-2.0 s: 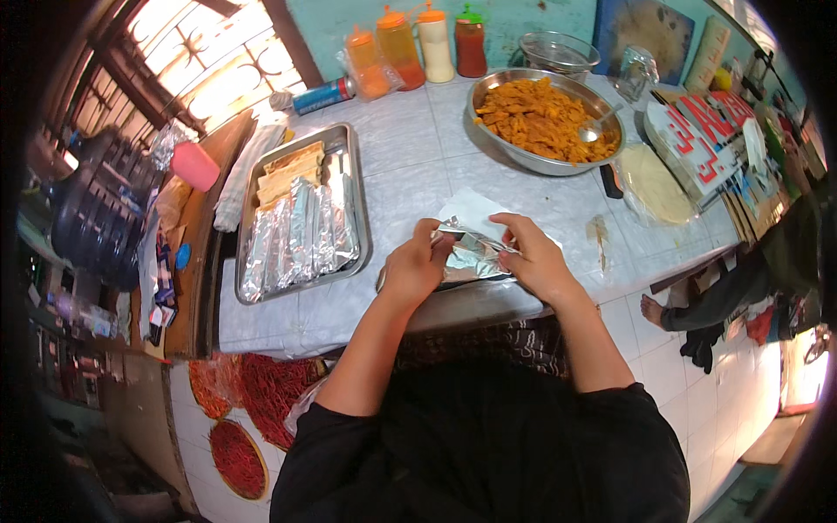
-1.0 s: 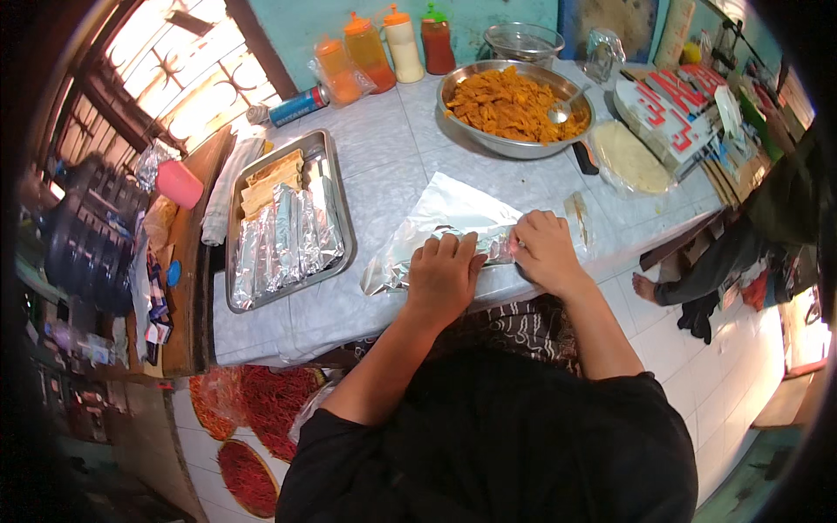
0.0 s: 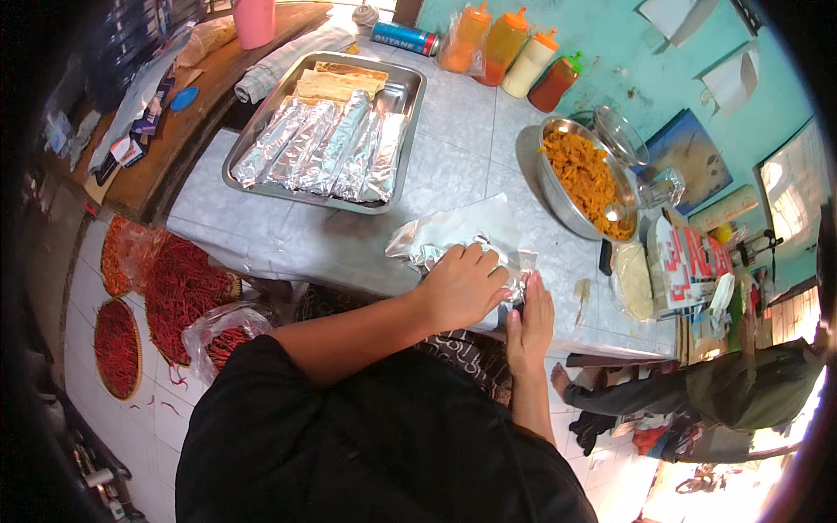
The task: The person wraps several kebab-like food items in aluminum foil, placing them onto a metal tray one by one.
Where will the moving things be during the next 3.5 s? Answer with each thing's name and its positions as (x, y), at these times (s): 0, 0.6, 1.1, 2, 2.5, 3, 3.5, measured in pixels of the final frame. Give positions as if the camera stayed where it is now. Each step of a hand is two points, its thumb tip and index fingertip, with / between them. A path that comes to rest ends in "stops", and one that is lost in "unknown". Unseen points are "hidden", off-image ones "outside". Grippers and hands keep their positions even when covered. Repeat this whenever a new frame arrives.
foil-wrapped kebab: (489, 261) (466, 256) (402, 263) (431, 259) (427, 252) (420, 252) (429, 261)
left hand: (503, 296)/(496, 281) (479, 337)/(489, 306) (340, 275)/(349, 267) (417, 288)/(410, 272) (435, 280)/(435, 258) (436, 271)/(435, 254) (440, 275)/(445, 245)
right hand: (509, 311)/(530, 278) (489, 282)/(500, 283) (430, 299)/(445, 291) (467, 262)/(471, 269) (470, 241)/(474, 243) (443, 240)/(453, 252) (449, 244)/(457, 246)

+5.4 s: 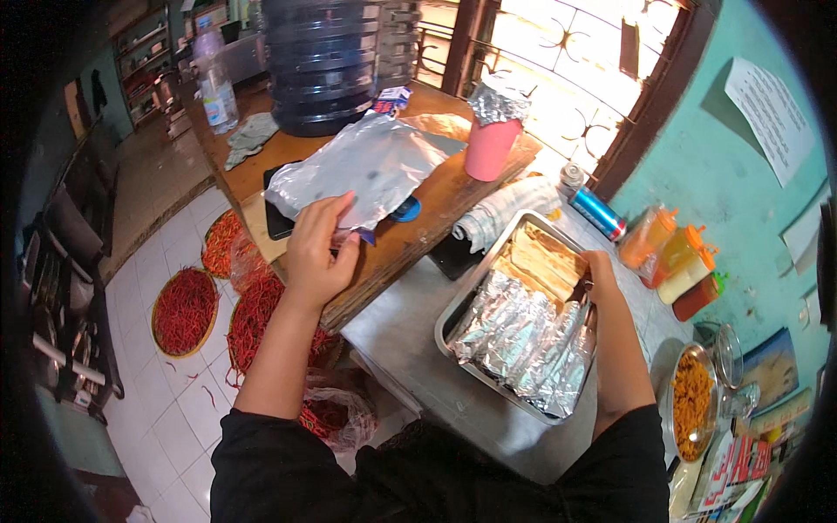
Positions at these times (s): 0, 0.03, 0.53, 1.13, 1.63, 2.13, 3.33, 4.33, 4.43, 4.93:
aluminum foil sheet: (362, 170) (359, 172) (354, 169) (359, 138) (592, 466) (591, 471) (599, 445) (607, 450) (603, 450) (598, 443)
rolled flatbread kebab: (555, 250) (553, 249) (547, 241) (634, 410) (639, 459) (645, 471) hidden hidden hidden hidden
left hand: (349, 233)/(349, 197) (346, 235)/(346, 200) (340, 221)/(345, 210) (303, 183)/(321, 171) (540, 514)/(554, 508) (544, 499)/(575, 496) (594, 436)/(595, 424) (604, 484)/(602, 475) (605, 485)/(602, 476) (612, 491)/(608, 475)
right hand: (574, 262)/(576, 261) (573, 259)/(575, 258) (563, 245)/(566, 240) (648, 421)/(643, 409) (625, 477)/(641, 462) (629, 482)/(641, 463) (608, 471)/(612, 460) (608, 489)/(611, 490) (608, 496)/(610, 495) (616, 501)/(621, 493)

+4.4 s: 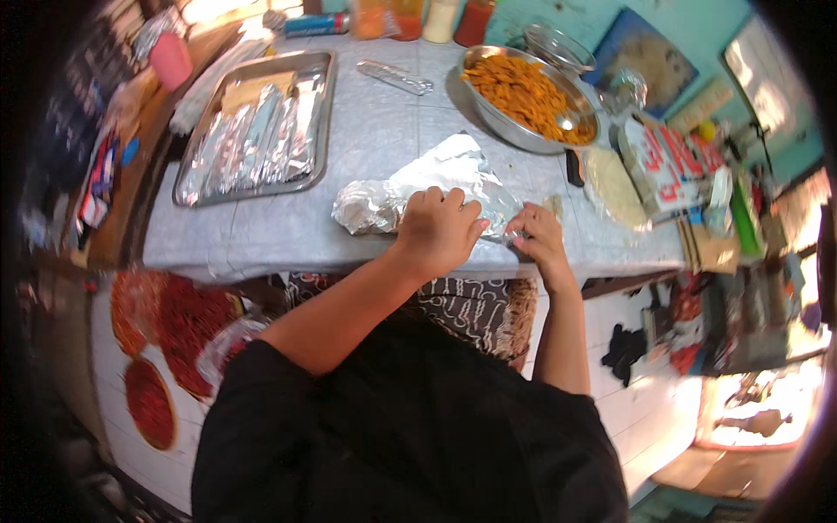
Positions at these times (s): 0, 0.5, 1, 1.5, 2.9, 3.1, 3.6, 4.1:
aluminum foil sheet: (442, 190) (437, 188) (432, 189) (424, 190) (360, 227) (367, 227) (370, 218) (368, 215)
left hand: (482, 224)/(469, 218) (499, 227)/(479, 213) (499, 234)/(478, 213) (486, 239)/(473, 193) (332, 274)/(323, 261) (346, 280)/(337, 252) (350, 255)/(342, 235) (364, 230)/(358, 219)
right hand: (508, 238)/(514, 237) (530, 241)/(529, 228) (505, 217)/(495, 201) (501, 236)/(497, 210) (392, 251)/(400, 240) (391, 252)/(400, 241) (394, 208)/(406, 213) (386, 201)/(393, 198)

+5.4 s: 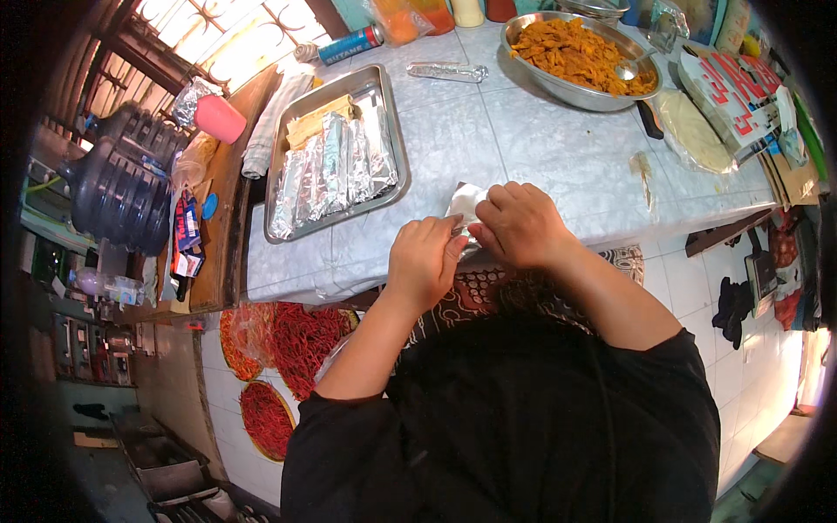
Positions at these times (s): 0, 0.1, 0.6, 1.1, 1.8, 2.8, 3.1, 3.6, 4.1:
aluminum foil sheet: (466, 220) (464, 214) (459, 211) (465, 222) (443, 82) hidden hidden hidden (461, 82)
aluminum foil sheet: (170, 235) (170, 235) (170, 235) (170, 235) (170, 235) (173, 249) (170, 252) (427, 124) (530, 193)
rolled flatbread kebab: (319, 114) (319, 114) (319, 114) (319, 114) (319, 114) (327, 119) (331, 98) (582, 32) (539, 179)
left hand: (464, 242)/(459, 223) (470, 243)/(465, 219) (464, 244)/(457, 204) (490, 233)/(465, 209) (190, 295)/(165, 280) (193, 278)/(182, 262) (188, 274)/(175, 258) (452, 263)/(464, 231) (535, 271)/(559, 248)
right hand: (473, 230)/(488, 220) (469, 221)/(486, 215) (468, 203)/(480, 200) (480, 235)/(472, 200) (474, 92)/(471, 71) (344, 119)/(351, 111) (352, 101)/(357, 93) (622, 79)/(603, 63) (570, 188)/(552, 174)

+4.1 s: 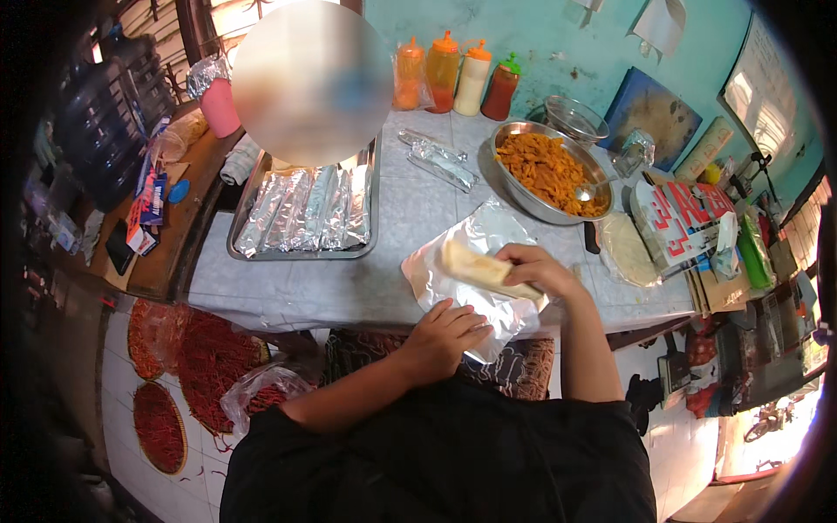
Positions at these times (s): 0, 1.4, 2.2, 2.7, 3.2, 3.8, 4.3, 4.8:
aluminum foil sheet: (473, 281) (469, 257) (468, 248) (481, 263) (481, 263) (472, 254) (449, 256) (410, 291)
left hand: (463, 347)/(488, 331) (432, 250)/(432, 232) (474, 276)/(478, 251) (472, 288)/(475, 268) (502, 306)/(517, 278) (500, 303)/(495, 252) (485, 301)/(482, 244) (376, 333)/(394, 334)
right hand: (509, 283)/(495, 268) (495, 275)/(487, 266) (479, 263)/(479, 264) (513, 287)/(517, 285) (544, 285)/(545, 276) (509, 280)/(519, 249) (483, 286)/(489, 276) (434, 310)/(446, 301)

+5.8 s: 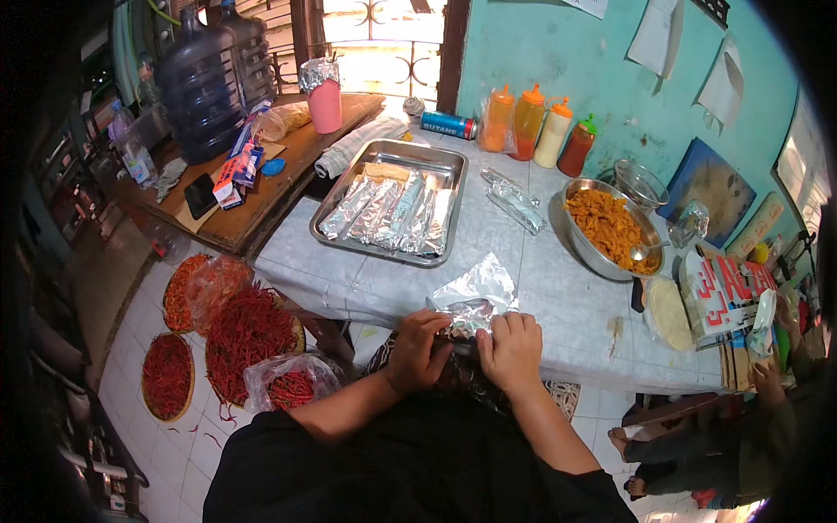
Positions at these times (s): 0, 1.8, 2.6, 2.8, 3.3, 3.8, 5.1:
aluminum foil sheet: (473, 303) (486, 298) (490, 320) (491, 306) (498, 311) (494, 228) (521, 211)
aluminum foil box: (238, 166) (238, 166) (238, 166) (238, 166) (238, 166) (241, 150) (360, 191)
left hand: (446, 346)/(444, 323) (472, 320)/(478, 292) (492, 332)/(486, 310) (487, 328)/(480, 304) (495, 324)/(494, 271) (241, 200)/(216, 162) (266, 304)/(260, 282)
right hand: (480, 334)/(493, 330) (483, 308)/(493, 308) (494, 299)/(500, 301) (499, 291)/(504, 290) (499, 305)/(503, 299) (507, 241)/(513, 228) (482, 341)/(503, 291)

